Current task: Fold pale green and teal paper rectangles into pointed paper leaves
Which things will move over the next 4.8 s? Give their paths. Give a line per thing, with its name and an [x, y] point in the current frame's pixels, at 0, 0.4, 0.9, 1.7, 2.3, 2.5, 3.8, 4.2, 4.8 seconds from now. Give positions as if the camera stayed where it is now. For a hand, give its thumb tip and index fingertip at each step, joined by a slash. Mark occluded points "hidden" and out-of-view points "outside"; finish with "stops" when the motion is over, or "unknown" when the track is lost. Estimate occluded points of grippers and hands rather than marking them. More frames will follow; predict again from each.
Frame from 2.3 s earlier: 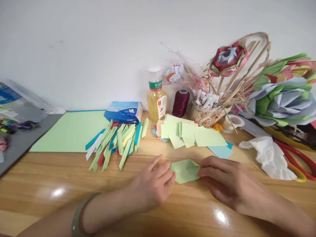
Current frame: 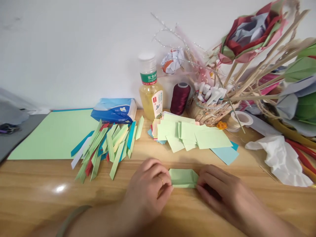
pale green folded paper leaf: [184, 178] [183, 177] [183, 178] [184, 177] [181, 173] [178, 174] [197, 191] [192, 193] [184, 184]
left hand: [170, 181]/[171, 188] [170, 178]/[169, 184] [168, 177]/[168, 184] [167, 173]/[166, 180] [174, 175]/[171, 187] [175, 188]/[181, 181] [170, 184]/[180, 187] [200, 220]/[194, 209] [170, 185]/[171, 187]
right hand: [198, 184]/[201, 192] [198, 183]/[199, 191] [199, 182]/[200, 190] [199, 184]/[197, 190] [200, 190]/[188, 185] [203, 193]/[187, 186] [205, 183]/[187, 172] [200, 194]/[190, 186] [201, 188]/[199, 190]

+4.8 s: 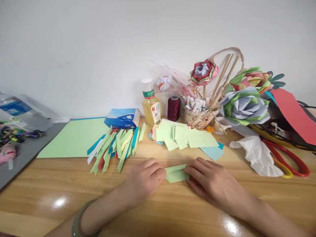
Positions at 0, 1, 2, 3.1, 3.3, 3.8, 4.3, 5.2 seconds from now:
left hand: [165, 172]/[166, 176] [166, 176]/[169, 178] [164, 169]/[164, 174] [167, 176]/[167, 177] [167, 176]/[166, 178] [166, 176]/[164, 178] [166, 183]/[176, 175] [168, 187]/[177, 176]
right hand: [189, 177]/[189, 179] [189, 173]/[188, 177] [186, 168]/[188, 173] [187, 169]/[190, 175] [188, 169]/[190, 176] [188, 169]/[190, 175] [188, 168]/[190, 174] [187, 165]/[191, 172]

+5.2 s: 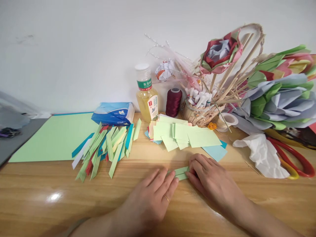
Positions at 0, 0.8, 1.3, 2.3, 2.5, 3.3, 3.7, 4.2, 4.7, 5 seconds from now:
pale green folded paper leaf: [180, 174] [173, 174] [174, 174] [171, 174] [173, 175] [173, 174] [171, 177] [176, 178] [176, 175] [176, 175]
left hand: [167, 194]/[177, 179] [168, 192]/[175, 178] [167, 191]/[174, 178] [163, 190]/[169, 180] [164, 191]/[170, 181] [164, 192]/[170, 181] [155, 190]/[162, 181] [168, 181]/[167, 183] [163, 173]/[166, 177] [162, 171]/[164, 175]
right hand: [188, 168]/[192, 175] [186, 214]/[174, 173] [186, 219]/[175, 172] [187, 227]/[173, 177] [196, 231]/[178, 176] outside/[176, 180] outside/[178, 175] [187, 183]/[183, 183] [187, 170]/[187, 176] [187, 169]/[188, 175]

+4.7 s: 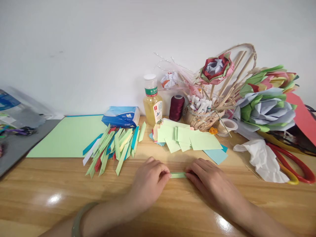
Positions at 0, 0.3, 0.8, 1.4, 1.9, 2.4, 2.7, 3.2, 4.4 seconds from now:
pale green folded paper leaf: [178, 175] [178, 175] [181, 175] [179, 176] [173, 173] [183, 179] [186, 179] [187, 179] [104, 143]
left hand: [166, 173]/[168, 177] [165, 171]/[167, 175] [167, 173]/[178, 175] [170, 172]/[175, 176] [181, 179]/[178, 175] [176, 178]/[175, 189] [173, 176]/[176, 188] [172, 179]/[178, 188] [120, 150]/[128, 146]
right hand: [188, 171]/[188, 177] [188, 170]/[190, 176] [193, 173]/[184, 173] [183, 178]/[180, 180] [183, 180]/[182, 190] [187, 178]/[197, 191] [197, 177]/[198, 190] [201, 177]/[194, 183] [211, 145]/[204, 144]

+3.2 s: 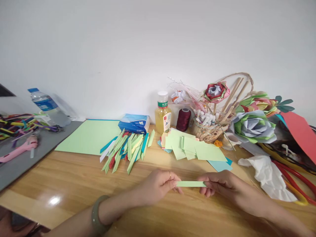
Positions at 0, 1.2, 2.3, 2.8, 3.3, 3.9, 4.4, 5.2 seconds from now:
pale green folded paper leaf: [191, 184] [121, 144] hidden hidden hidden hidden hidden hidden
pale green paper rectangle: [210, 152] [208, 154] [183, 182] [184, 183] [184, 183] [185, 181] [184, 181] [179, 180]
left hand: [177, 182]/[182, 192] [134, 151]/[139, 149] [172, 184]/[173, 187] [167, 183]/[169, 182] [165, 180]/[167, 183] [166, 179]/[167, 181] [166, 178]/[169, 182] [179, 186]/[182, 184]
right hand: [204, 182]/[197, 189] [215, 156]/[209, 155] [196, 184]/[192, 185] [197, 182]/[197, 180] [198, 180]/[202, 185] [197, 178]/[201, 183] [198, 178]/[199, 181] [186, 209]/[185, 178]

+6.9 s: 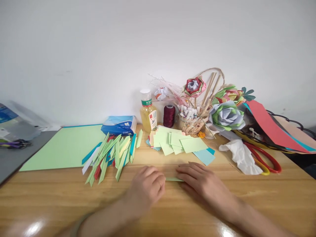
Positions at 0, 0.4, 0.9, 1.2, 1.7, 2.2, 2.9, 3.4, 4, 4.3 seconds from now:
pale green paper rectangle: [173, 178] [177, 181] [183, 179] [176, 173] [178, 176] [181, 186] [178, 175] [175, 170] stops
left hand: [160, 178]/[165, 183] [172, 179]/[170, 180] [158, 162]/[155, 169] [177, 184]/[171, 161] [180, 172]/[177, 163] [185, 184]/[186, 180] [167, 184]/[169, 185] [163, 182]/[168, 177] [162, 187]/[168, 183] [162, 189]/[166, 186]
right hand: [183, 181]/[176, 178] [180, 179]/[181, 191] [188, 171]/[193, 189] [184, 169]/[185, 186] [190, 177]/[182, 174] [198, 189]/[179, 180] [190, 177]/[184, 178] [189, 174]/[179, 173] [176, 181]/[176, 185] [177, 177]/[178, 184]

